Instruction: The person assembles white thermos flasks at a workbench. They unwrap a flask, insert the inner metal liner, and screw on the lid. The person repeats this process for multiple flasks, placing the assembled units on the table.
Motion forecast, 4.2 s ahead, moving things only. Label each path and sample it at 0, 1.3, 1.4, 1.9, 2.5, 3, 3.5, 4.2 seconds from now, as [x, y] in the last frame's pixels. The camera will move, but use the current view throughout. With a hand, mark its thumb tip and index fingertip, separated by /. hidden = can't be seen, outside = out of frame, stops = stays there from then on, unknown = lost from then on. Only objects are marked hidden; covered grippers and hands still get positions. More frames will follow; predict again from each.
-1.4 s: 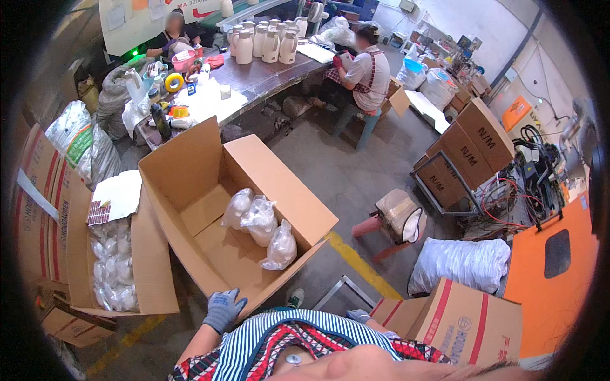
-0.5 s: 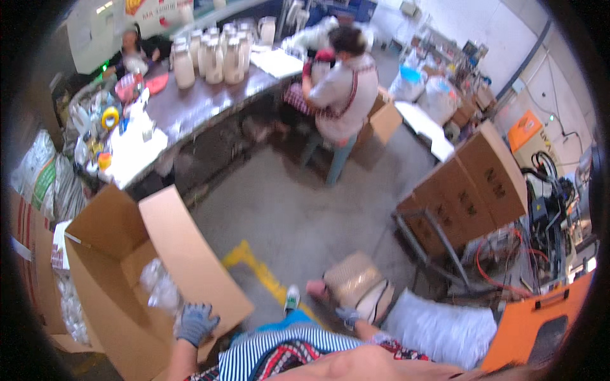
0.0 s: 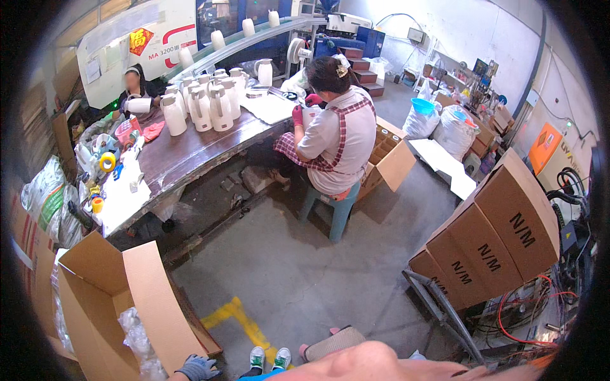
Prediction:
large open cardboard box: [129, 314] [117, 283] [114, 283] [116, 154] [166, 102] stops
pink stool with padded seat: [332, 345] [322, 320] [311, 310] [272, 279] [240, 236] [235, 228] hidden hidden
left hand: [220, 375]/[216, 368] [209, 367]/[206, 364] [210, 363]/[209, 363] [171, 251]/[170, 249] [181, 195]/[177, 184] [182, 200]/[178, 189] [200, 161]/[208, 157] [255, 119]/[262, 126]
right hand: [321, 338]/[325, 337] [293, 322]/[298, 321] [284, 309]/[290, 308] [256, 274]/[263, 275] [232, 247]/[240, 250] [230, 232]/[237, 236] [254, 142]/[258, 129] [277, 126]/[275, 124]

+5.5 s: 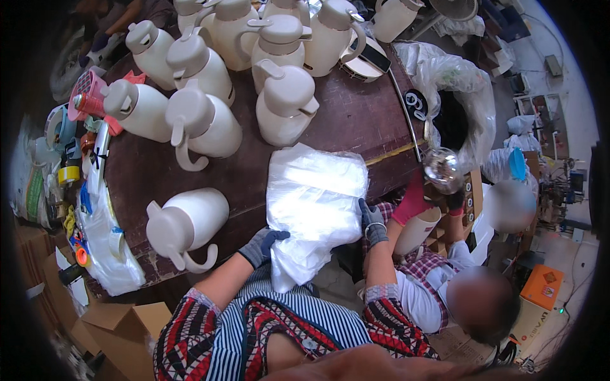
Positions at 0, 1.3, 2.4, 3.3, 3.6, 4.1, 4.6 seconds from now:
stack of plastic bags: [313, 210] [116, 277] [119, 235] [119, 227] [113, 230] [107, 235] [107, 235]
blue tape cutter: [86, 198] [86, 198] [86, 198] [87, 184] [96, 189] [84, 190] [84, 190]
clear tape roll: [116, 244] hidden hidden hidden hidden hidden [134, 239]
left hand: [289, 235]/[293, 227] [127, 312]/[121, 287] [103, 216]/[98, 208] [104, 205]/[98, 196] [98, 207]/[87, 199] [119, 255]/[112, 243] [127, 254]/[115, 242]
right hand: [359, 200]/[364, 210] [152, 299]/[150, 285] [118, 207]/[124, 200] [84, 173]/[81, 178] [89, 182]/[91, 178] [142, 236]/[129, 223] [138, 234]/[123, 228]

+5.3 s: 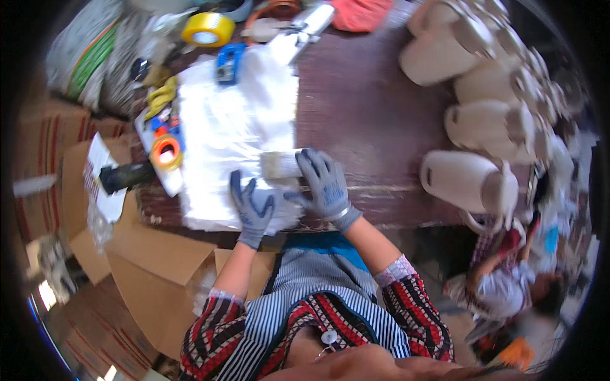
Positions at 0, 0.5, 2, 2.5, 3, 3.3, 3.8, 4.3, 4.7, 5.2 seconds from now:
white thermos flask: [469, 183] [469, 183] [464, 164] [447, 175] [394, 174] [393, 174] [393, 174] [393, 174] [393, 174] [383, 142]
clear plastic bag: hidden hidden hidden hidden hidden [241, 192] [284, 233] [344, 283] [437, 171] [386, 141]
left hand: [271, 196]/[254, 179] [260, 205]/[247, 183] [321, 256]/[325, 245] [338, 256]/[344, 247] [279, 232]/[271, 220] [240, 193]/[236, 181] [281, 229]/[284, 221] [304, 291]/[318, 280] [344, 162]/[357, 150] [328, 175]/[334, 156]
right hand: [294, 194]/[300, 160] [370, 285]/[365, 293] [476, 173]/[489, 163] [471, 182]/[471, 176] [434, 184]/[433, 168] [376, 236]/[387, 228] [284, 243]/[292, 223] [392, 277]/[380, 263] [435, 219]/[441, 216] [423, 209]/[440, 195]

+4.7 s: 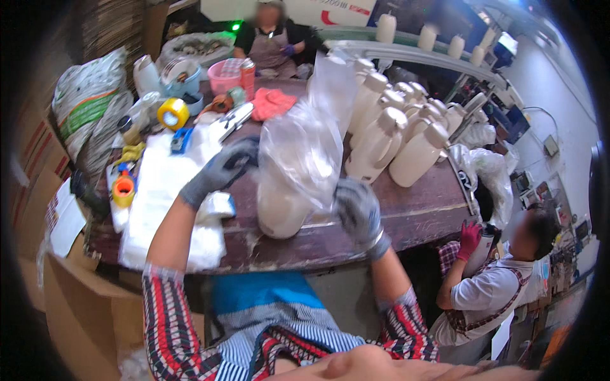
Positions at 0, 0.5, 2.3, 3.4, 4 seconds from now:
white thermos flask: [291, 181] [295, 190] [144, 336] [131, 339] [131, 339]
clear plastic bag: [305, 143] [294, 183] [144, 334] [130, 338] [130, 338]
left hand: [247, 167]/[255, 156] [253, 228]/[257, 212] [152, 339]/[148, 341] [178, 246]/[175, 234] [184, 236]/[182, 224]
right hand: [337, 206]/[336, 194] [336, 223]/[347, 205] [236, 280]/[223, 269] [244, 269]/[235, 257] [248, 275]/[239, 264]

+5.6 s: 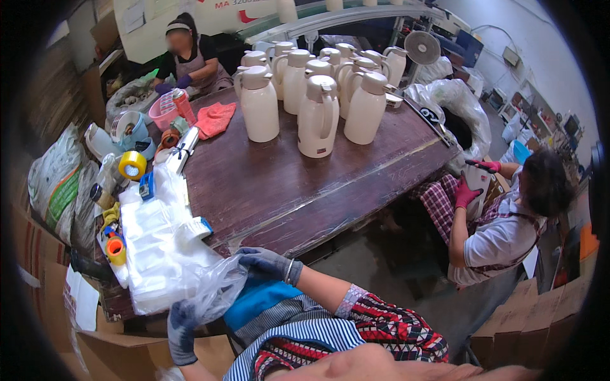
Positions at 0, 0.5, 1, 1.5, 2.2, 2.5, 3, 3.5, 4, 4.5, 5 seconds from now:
white thermos flask: [318, 116] [318, 116] [318, 116] [318, 116] [318, 116] [318, 116] [318, 116] [318, 116] [318, 116] [349, 161] [334, 158]
clear plastic bag: [210, 286] [204, 279] [204, 278] [162, 265] [133, 249] [158, 245] [165, 258] [165, 242] stops
left hand: [190, 315]/[185, 302] [216, 300]/[207, 288] [210, 298]/[205, 289] [168, 278]/[160, 272] [95, 259]/[96, 250] [177, 256]/[176, 250] [194, 270]/[193, 262] [202, 277]/[200, 262] [227, 285]/[221, 267] [256, 263]/[248, 249] [257, 264]/[249, 251]
right hand: [238, 259]/[230, 258] [231, 291]/[228, 287] [233, 283]/[229, 279] [199, 271]/[193, 258] [199, 270]/[188, 262] [204, 246]/[184, 223] [200, 238]/[195, 208] [195, 251]/[184, 226] [238, 219]/[239, 200] [349, 199]/[377, 181] [334, 192]/[366, 169]

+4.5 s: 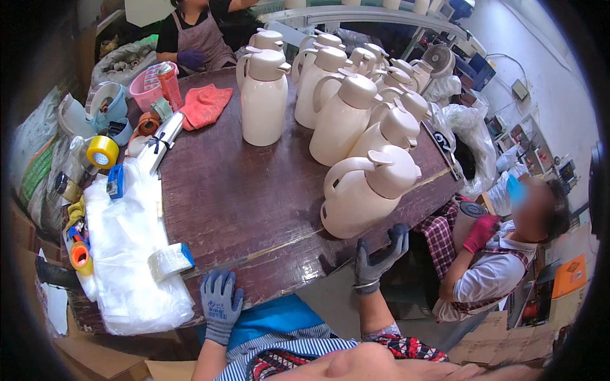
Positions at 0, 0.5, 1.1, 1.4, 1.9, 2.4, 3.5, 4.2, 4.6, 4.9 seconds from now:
white thermos flask: [367, 193] [350, 187] [322, 170] stops
white thermos flask: [386, 138] [386, 138] [386, 138] [384, 155] [394, 164] [385, 158] stops
left hand: [241, 292]/[232, 276] [242, 294]/[233, 278] [239, 293]/[231, 276] [237, 291]/[231, 275] [232, 288]/[225, 273] [226, 286]/[220, 271] [226, 283]/[221, 269] stops
right hand: [360, 240]/[400, 230] [342, 225]/[382, 204] [397, 162]/[433, 149] [415, 137]/[425, 127] [438, 147]/[436, 139] [419, 138]/[423, 131] [348, 221]/[354, 211] [344, 222]/[350, 213] [386, 222]/[390, 216] [434, 249]/[433, 244]

